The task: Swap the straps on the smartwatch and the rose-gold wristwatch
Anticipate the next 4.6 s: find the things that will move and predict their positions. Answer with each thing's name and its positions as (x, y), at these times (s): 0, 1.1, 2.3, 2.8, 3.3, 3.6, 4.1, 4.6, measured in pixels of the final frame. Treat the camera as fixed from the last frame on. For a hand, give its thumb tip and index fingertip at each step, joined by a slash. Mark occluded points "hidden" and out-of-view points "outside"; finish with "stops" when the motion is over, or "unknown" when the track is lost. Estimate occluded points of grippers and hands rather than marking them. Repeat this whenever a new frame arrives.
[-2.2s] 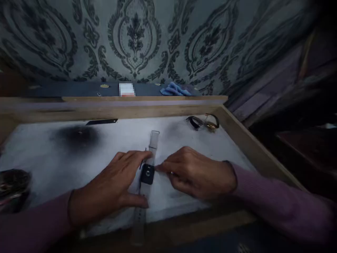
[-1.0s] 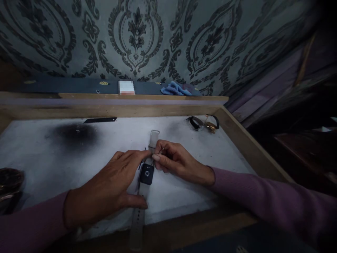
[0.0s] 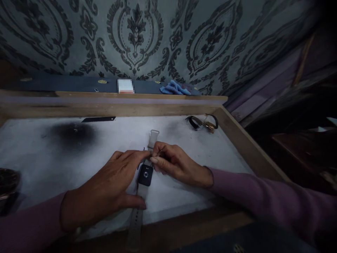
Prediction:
thin metal pin tool: (158, 153) (157, 160) (156, 153) (156, 154) (155, 158) (154, 155) (159, 149) (163, 140)
right hand: (150, 160)/(157, 161) (149, 165)/(154, 168) (146, 157)/(153, 159) (146, 157)/(153, 159) (147, 163)/(153, 167) (145, 159)/(152, 163) (150, 145)/(157, 152) (153, 140)/(158, 149)

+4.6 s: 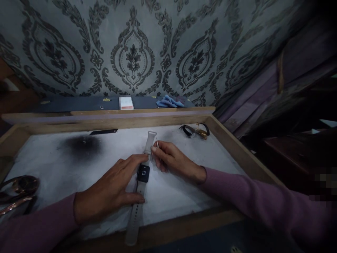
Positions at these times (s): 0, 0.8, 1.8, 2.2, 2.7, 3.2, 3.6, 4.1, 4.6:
smartwatch with grey strap: (143, 174) (142, 173) (135, 171) (135, 160) (135, 168) (135, 168) (131, 161) (134, 166) (137, 162)
thin metal pin tool: (158, 147) (153, 150) (148, 154) (150, 146) (146, 150) (150, 148) (153, 145) (156, 143) (158, 140)
left hand: (143, 197)/(152, 159) (150, 171)/(148, 166) (141, 174)/(136, 183) (130, 162)/(130, 164) (128, 165)/(130, 170) (129, 166)/(131, 170) (137, 164)/(136, 163) (134, 167)/(130, 168) (142, 166)/(137, 176)
right hand: (149, 148)/(154, 155) (145, 151)/(148, 157) (137, 152)/(147, 158) (140, 144)/(147, 149) (134, 154)/(148, 159) (140, 151)/(151, 160) (147, 136)/(151, 146) (147, 140)/(156, 149) (150, 136)/(146, 141)

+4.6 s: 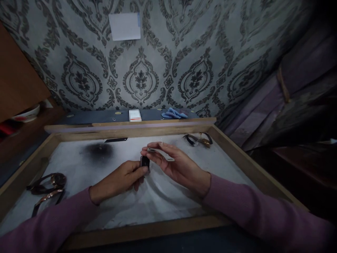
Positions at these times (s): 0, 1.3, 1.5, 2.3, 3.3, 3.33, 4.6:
smartwatch with grey strap: (145, 164) (150, 169) (150, 168) (150, 170) stops
thin metal pin tool: (162, 145) (160, 147) (161, 147) hidden (157, 152) stops
left hand: (149, 168)/(145, 178) (157, 189)/(151, 174) (156, 188)/(151, 173) (151, 190)/(152, 175) (152, 182)/(154, 172) (153, 182)/(154, 172) (152, 185)/(154, 173)
right hand: (155, 143)/(152, 146) (155, 144)/(153, 147) (156, 143)/(153, 146) (160, 136)/(153, 147) (154, 149)/(157, 156) (154, 149)/(157, 156) (151, 149)/(155, 156)

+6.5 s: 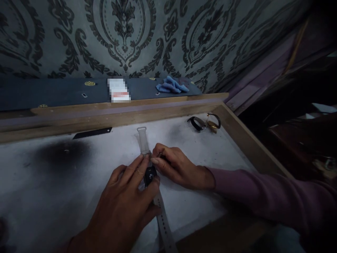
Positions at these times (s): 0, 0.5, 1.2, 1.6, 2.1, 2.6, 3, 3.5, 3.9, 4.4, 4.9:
left hand: (155, 200)/(158, 181) (153, 197)/(153, 182) (152, 195)/(152, 185) (152, 193)/(153, 183) (150, 195)/(152, 185) (149, 195)/(153, 182) (146, 197)/(153, 180) (148, 196)/(153, 182) (146, 197)/(154, 181) (145, 201)/(154, 184) (146, 201)/(153, 184)

